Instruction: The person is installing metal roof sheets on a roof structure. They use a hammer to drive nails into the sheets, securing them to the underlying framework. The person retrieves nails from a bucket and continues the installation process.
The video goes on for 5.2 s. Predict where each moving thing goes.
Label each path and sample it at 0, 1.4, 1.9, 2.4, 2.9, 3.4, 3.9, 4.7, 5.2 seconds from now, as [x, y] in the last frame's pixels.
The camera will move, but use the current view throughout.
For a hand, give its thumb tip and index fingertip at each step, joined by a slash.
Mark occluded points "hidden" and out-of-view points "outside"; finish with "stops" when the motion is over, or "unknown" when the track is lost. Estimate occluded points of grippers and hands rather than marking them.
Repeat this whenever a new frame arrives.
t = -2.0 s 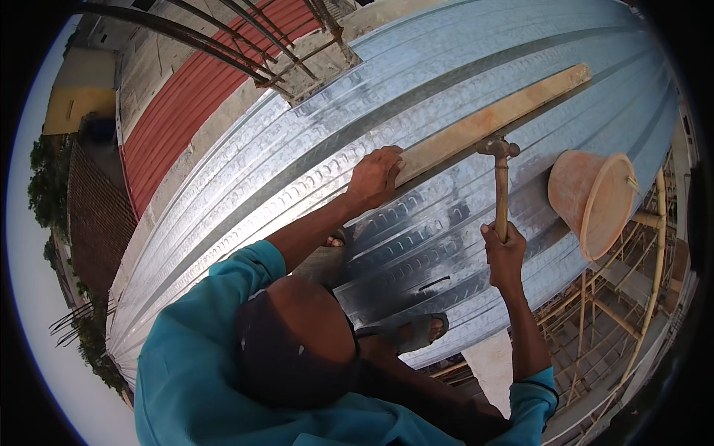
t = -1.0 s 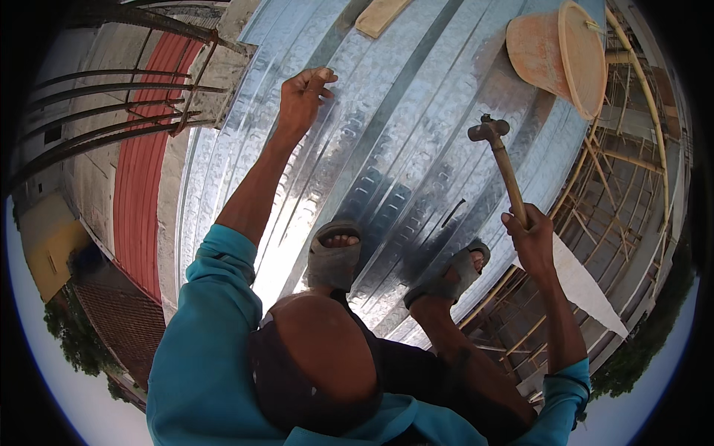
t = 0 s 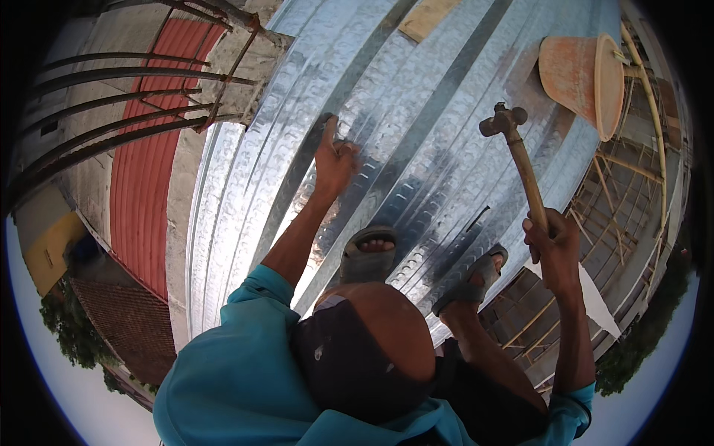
ball-peen hammer with wooden handle: [519, 156] [501, 155] [427, 140] [391, 135] [372, 131] [370, 111] [370, 130] [373, 125] [378, 149]
single nail: hidden [332, 125] [337, 106] [344, 112] [344, 110] [345, 109] hidden hidden hidden
left hand: [347, 147]/[339, 121] [332, 126]/[336, 128] [339, 110]/[331, 106] [344, 113]/[339, 108] [342, 112]/[339, 108] [343, 112]/[339, 108] [344, 112]/[343, 108] [268, 238]/[245, 212] [234, 226]/[213, 218]
right hand: [526, 221]/[526, 221] [493, 220]/[491, 202] [445, 204]/[437, 190] [419, 185]/[420, 155] [409, 181]/[403, 153] [403, 181]/[405, 149] [407, 179]/[401, 151] [416, 196]/[420, 156] [348, 196]/[350, 191]

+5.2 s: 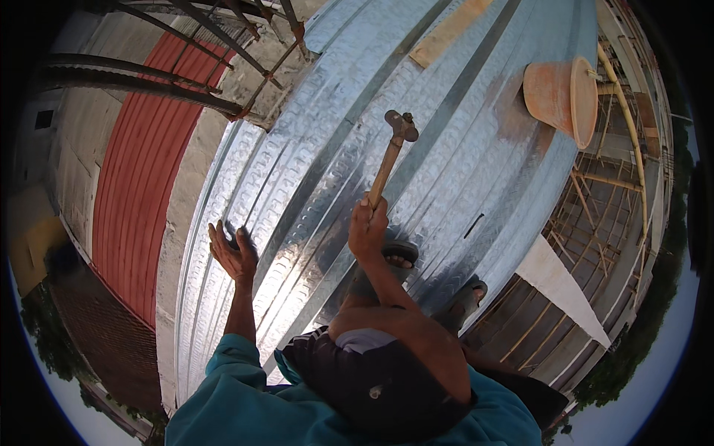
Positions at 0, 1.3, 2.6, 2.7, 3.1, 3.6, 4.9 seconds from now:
ball-peen hammer with wooden handle: [389, 158] [367, 156] [466, 75] [454, 81] [448, 98] [468, 100] [352, 161]
left hand: [241, 230]/[218, 221] [242, 233]/[221, 224] [238, 234]/[213, 242] [258, 238]/[229, 235] [292, 200]/[270, 174] [352, 95]/[359, 81] [369, 99]/[375, 96]
right hand: [362, 199]/[361, 197] [348, 195]/[354, 200] [475, 116]/[482, 123] [459, 121]/[463, 128] [439, 130]/[439, 136] [458, 131]/[459, 144] [329, 192]/[337, 200]

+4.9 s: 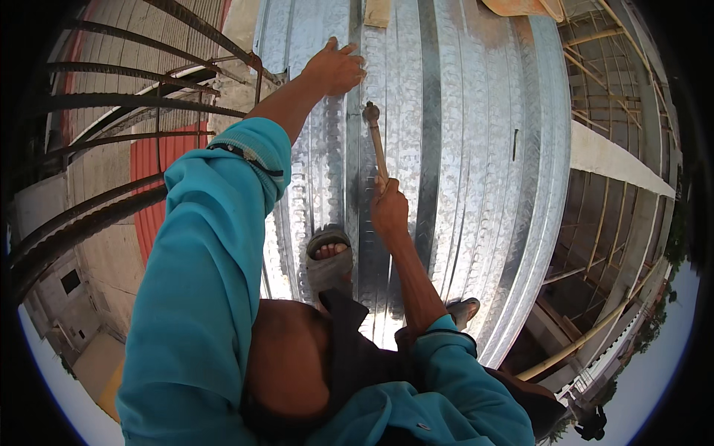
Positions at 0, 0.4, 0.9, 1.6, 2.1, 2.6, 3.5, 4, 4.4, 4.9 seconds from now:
ball-peen hammer with wooden handle: [377, 143] [381, 132] [393, 121] [386, 120] [412, 163] [404, 120] [432, 153] [390, 127] [386, 111] [383, 138]
right hand: [374, 183]/[386, 186] [379, 173]/[393, 172] [378, 171]/[391, 168] [380, 169]/[391, 170] [387, 176]/[399, 175] [398, 163]/[408, 169] [393, 169]/[406, 174] [384, 165]/[398, 173] [381, 159]/[394, 166] [383, 172]/[396, 177]

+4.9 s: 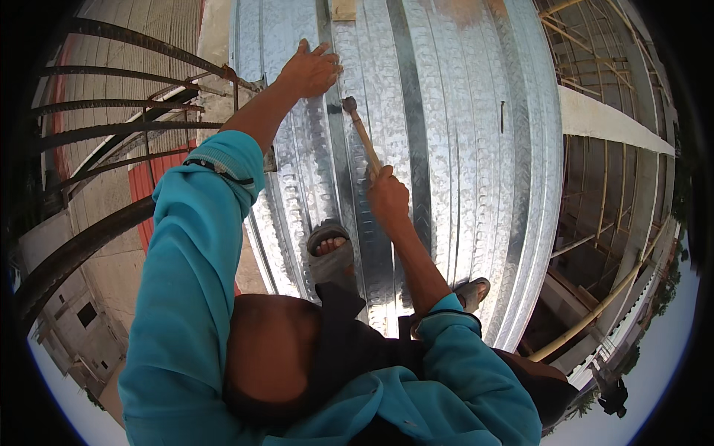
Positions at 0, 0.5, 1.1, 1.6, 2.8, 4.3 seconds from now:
ball-peen hammer with wooden handle: [361, 134] [360, 125] [523, 175] [498, 215] [499, 197] [499, 197]
left hand: [330, 76]/[334, 69] [325, 75]/[330, 67] [376, 128]/[370, 97] [442, 135]/[437, 105] [461, 82]/[454, 66] [442, 61]/[436, 38]
right hand: [367, 167]/[382, 170] [361, 174]/[374, 177] [532, 213]/[544, 215] [483, 249]/[487, 254] [531, 1]/[519, 18] [463, 28]/[465, 29]

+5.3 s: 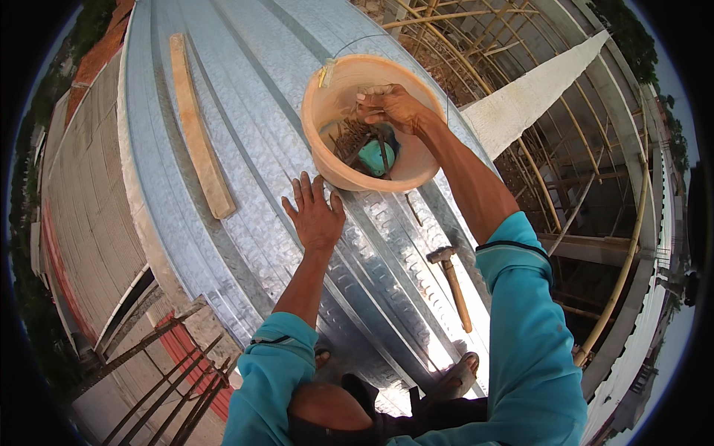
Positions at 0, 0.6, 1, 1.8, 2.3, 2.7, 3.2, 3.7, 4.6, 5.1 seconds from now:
ball-peen hammer with wooden handle: [452, 281] [452, 281] [452, 281] [452, 281] [452, 281] [460, 272] [419, 263] [338, 273] [333, 274] [334, 278]
handful of nails: [370, 103] [426, 166] [385, 248] [365, 309] [364, 313] [286, 261] [307, 255] [312, 255] stops
left hand: [333, 195]/[317, 178] [318, 219]/[320, 208] [336, 234]/[379, 231] [358, 306]/[370, 306] [350, 303]/[357, 303] [283, 258]/[284, 257] [308, 254]/[304, 249] [311, 256]/[309, 252] stops
right hand: [359, 99]/[358, 103] [441, 151]/[411, 148] [392, 240]/[372, 241] [366, 313]/[362, 305] [373, 316]/[380, 294] [459, 308]/[470, 293] [416, 325]/[423, 311] [362, 320]/[369, 305] [358, 316]/[362, 295] [361, 322]/[364, 296]

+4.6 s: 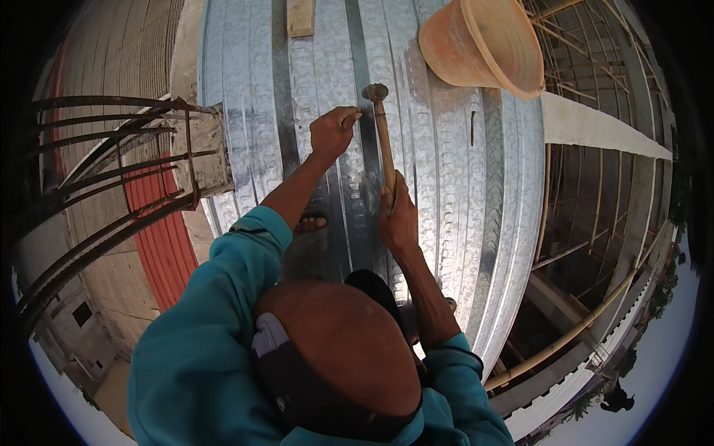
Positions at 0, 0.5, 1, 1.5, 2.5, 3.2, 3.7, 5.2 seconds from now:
ball-peen hammer with wooden handle: [383, 134] [383, 138] [376, 140] [408, 129] [371, 144] [456, 147] [375, 146] [404, 151]
left hand: [356, 114]/[356, 110] [360, 114]/[359, 111] [357, 110]/[357, 107] [358, 114]/[358, 111] [356, 118]/[358, 116] [341, 107]/[332, 87] [341, 103]/[332, 81] [340, 107]/[330, 86]
right hand: [383, 190]/[396, 171] [381, 199]/[401, 171] [378, 192]/[396, 167] [379, 196]/[402, 173] [377, 195]/[393, 164] [387, 194]/[416, 171] [374, 188]/[387, 183] [361, 193]/[369, 191]

